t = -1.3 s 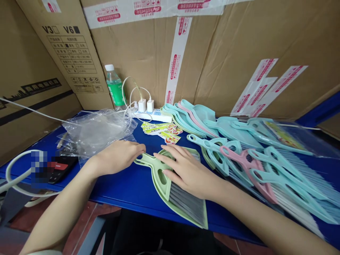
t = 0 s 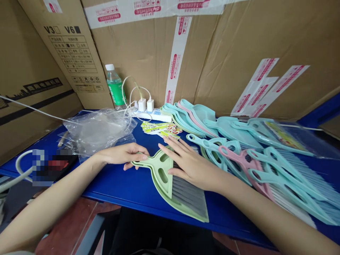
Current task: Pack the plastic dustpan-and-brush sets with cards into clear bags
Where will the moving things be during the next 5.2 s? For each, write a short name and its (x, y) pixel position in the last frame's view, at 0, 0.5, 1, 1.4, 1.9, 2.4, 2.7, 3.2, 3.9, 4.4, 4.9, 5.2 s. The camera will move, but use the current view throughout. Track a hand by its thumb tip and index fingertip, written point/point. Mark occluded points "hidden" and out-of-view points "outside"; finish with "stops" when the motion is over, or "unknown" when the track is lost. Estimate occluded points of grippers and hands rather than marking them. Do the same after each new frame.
left hand: (151, 159)/(146, 166) (152, 157)/(150, 167) (152, 158)/(151, 168) (152, 158)/(151, 169) (152, 160)/(153, 168) (151, 157)/(154, 164) (152, 155)/(151, 164) stops
right hand: (162, 172)/(156, 147) (159, 185)/(159, 150) (159, 185)/(158, 151) (159, 184)/(158, 151) (159, 185)/(157, 151) (161, 184)/(158, 150) (165, 183)/(164, 150) (175, 186)/(171, 152) (178, 183)/(173, 155) (180, 181)/(173, 155) (180, 166)/(172, 161) (179, 158)/(176, 162)

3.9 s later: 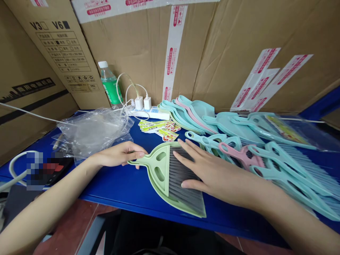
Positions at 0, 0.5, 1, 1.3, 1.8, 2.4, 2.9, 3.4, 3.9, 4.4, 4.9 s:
colourful printed label card: hidden hidden hidden hidden hidden hidden (168, 135) (169, 135) (178, 134) (174, 146) (181, 168)
left hand: (150, 156)/(148, 166) (150, 157)/(148, 166) (149, 157)/(148, 166) (149, 157)/(149, 166) (149, 158)/(149, 167) (149, 157)/(149, 166) (149, 159)/(147, 169) (145, 162)/(143, 170) stops
right hand: (177, 184)/(171, 154) (179, 181)/(171, 154) (178, 166)/(170, 160) (177, 157)/(175, 161) (177, 151)/(175, 158) (193, 143)/(192, 152) (191, 140)/(184, 134) (182, 141)/(174, 142) (186, 140)/(178, 143) (191, 156)/(182, 162) (181, 182)/(172, 172)

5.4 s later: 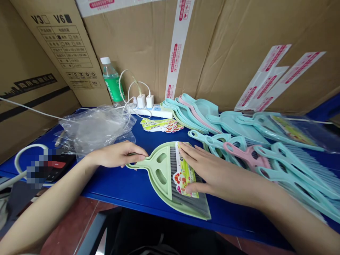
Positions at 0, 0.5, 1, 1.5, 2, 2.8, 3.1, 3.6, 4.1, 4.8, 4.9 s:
green plastic dustpan: (174, 178) (174, 179) (174, 178) (174, 178) (174, 179) (171, 179) (176, 184) (175, 180) (175, 177) (178, 172) (178, 171)
green brush with grey bristles: (174, 174) (174, 174) (174, 173) (174, 173) (174, 174) (171, 174) (176, 178) (175, 174) (175, 171) (177, 167) (177, 167)
colourful printed label card: (185, 171) (187, 174) (188, 176) (190, 177) (190, 178) (186, 183) (191, 173) (192, 170) (193, 167) (196, 164) (195, 163)
clear plastic bag: (98, 127) (98, 127) (98, 127) (98, 127) (98, 127) (98, 127) (98, 127) (97, 129) (97, 128) (103, 131) (105, 132)
left hand: (146, 159)/(147, 166) (146, 160)/(149, 166) (146, 160)/(150, 165) (147, 161)/(148, 166) (147, 160)/(149, 166) (146, 156)/(145, 163) (151, 156)/(152, 163) (122, 132)/(124, 120) (124, 136)/(128, 137) (133, 156)/(132, 162) (132, 163)/(133, 164)
right hand: (179, 191)/(174, 149) (183, 196)/(176, 151) (183, 198)/(177, 155) (184, 181)/(178, 148) (183, 168)/(177, 150) (173, 166)/(167, 145) (159, 205)/(160, 181) (160, 220)/(161, 193) (160, 203)/(160, 189) (161, 193)/(163, 185) (161, 193)/(163, 183)

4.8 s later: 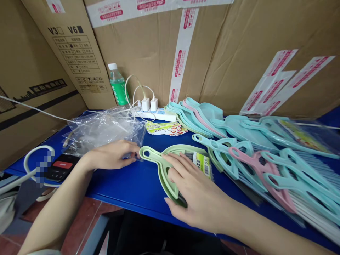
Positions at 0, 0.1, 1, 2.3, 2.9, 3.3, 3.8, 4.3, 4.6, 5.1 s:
green plastic dustpan: (182, 176) (182, 175) (182, 174) (181, 173) (177, 174) (174, 171) (171, 168) (170, 169) (165, 166) (162, 164)
green brush with grey bristles: (182, 171) (182, 170) (182, 169) (181, 169) (177, 171) (174, 167) (170, 164) (169, 165) (164, 162) (161, 161)
colourful printed label card: (201, 168) (201, 167) (201, 168) (201, 168) (193, 178) (191, 170) (185, 176) (183, 175) (177, 173) (174, 168)
clear plastic bag: (110, 134) (112, 135) (115, 138) (127, 147) (128, 152) (127, 152) (126, 151) (128, 153) stops
left hand: (137, 158)/(137, 164) (137, 165)/(137, 166) (145, 159)/(140, 164) (152, 175)/(152, 184) (134, 137)/(138, 139) (117, 136)/(117, 138) (118, 136)/(120, 137) (121, 137)/(121, 139) (122, 136)/(122, 140) (121, 138)/(127, 140)
right hand: (166, 197)/(168, 188) (166, 196)/(168, 186) (165, 193)/(167, 184) (162, 191)/(164, 179) (187, 231)/(165, 185) (171, 198)/(162, 185) (183, 219)/(161, 169) (196, 168)/(177, 153) (188, 168)/(178, 155) (183, 171)/(174, 150)

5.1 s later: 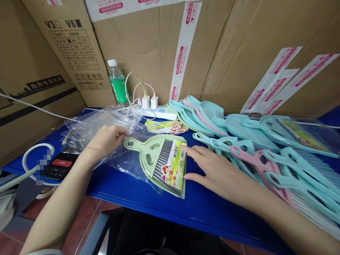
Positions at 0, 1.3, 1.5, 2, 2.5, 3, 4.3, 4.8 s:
green plastic dustpan: (162, 162) (153, 158) (151, 157) (159, 169) (163, 177) (161, 179) (157, 169) (157, 163)
green brush with grey bristles: (161, 159) (152, 155) (151, 154) (159, 165) (163, 173) (160, 174) (156, 165) (156, 159)
colourful printed label card: (175, 166) (165, 162) (163, 161) (173, 177) (177, 189) (172, 193) (166, 179) (167, 172)
clear plastic bag: (129, 152) (130, 150) (130, 150) (143, 162) (152, 171) (154, 176) (157, 173) (159, 173)
left hand: (121, 137)/(127, 139) (119, 134)/(123, 133) (117, 134)/(123, 131) (127, 137)/(133, 135) (138, 138)/(137, 136) (139, 138)/(139, 143) (133, 135)/(136, 135) (131, 131)/(134, 132)
right hand: (184, 170)/(174, 149) (171, 171)/(168, 148) (172, 169)/(170, 146) (185, 151)/(174, 139) (184, 147)/(174, 146) (183, 150)/(172, 151) (198, 158)/(176, 141) (202, 156)/(181, 140)

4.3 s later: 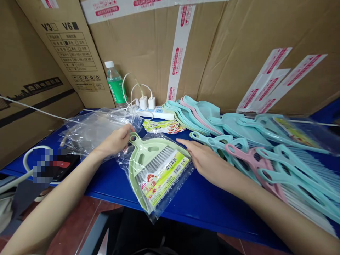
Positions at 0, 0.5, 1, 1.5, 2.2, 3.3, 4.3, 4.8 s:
green plastic dustpan: (155, 169) (154, 162) (156, 162) (158, 163) (160, 161) stops
green brush with grey bristles: (154, 164) (153, 159) (155, 158) (157, 159) (160, 158) stops
colourful printed label card: (164, 178) (164, 171) (165, 171) (165, 174) (166, 173) (164, 170) (163, 165) (162, 166)
clear plastic bag: (154, 172) (156, 172) (158, 172) (161, 174) (163, 173) (162, 172) stops
left hand: (130, 135)/(133, 135) (129, 132)/(131, 132) (131, 134)/(137, 135) (138, 136)/(142, 132) (139, 139)/(147, 134) (138, 141)/(148, 133) (142, 144)/(153, 137) (141, 145)/(152, 136)
right hand: (194, 157)/(173, 140) (198, 155)/(177, 139) (196, 156)/(180, 145) (202, 164)/(183, 148) (196, 167)/(174, 152) (186, 189)/(163, 184) (180, 190)/(162, 174) (180, 192)/(163, 174)

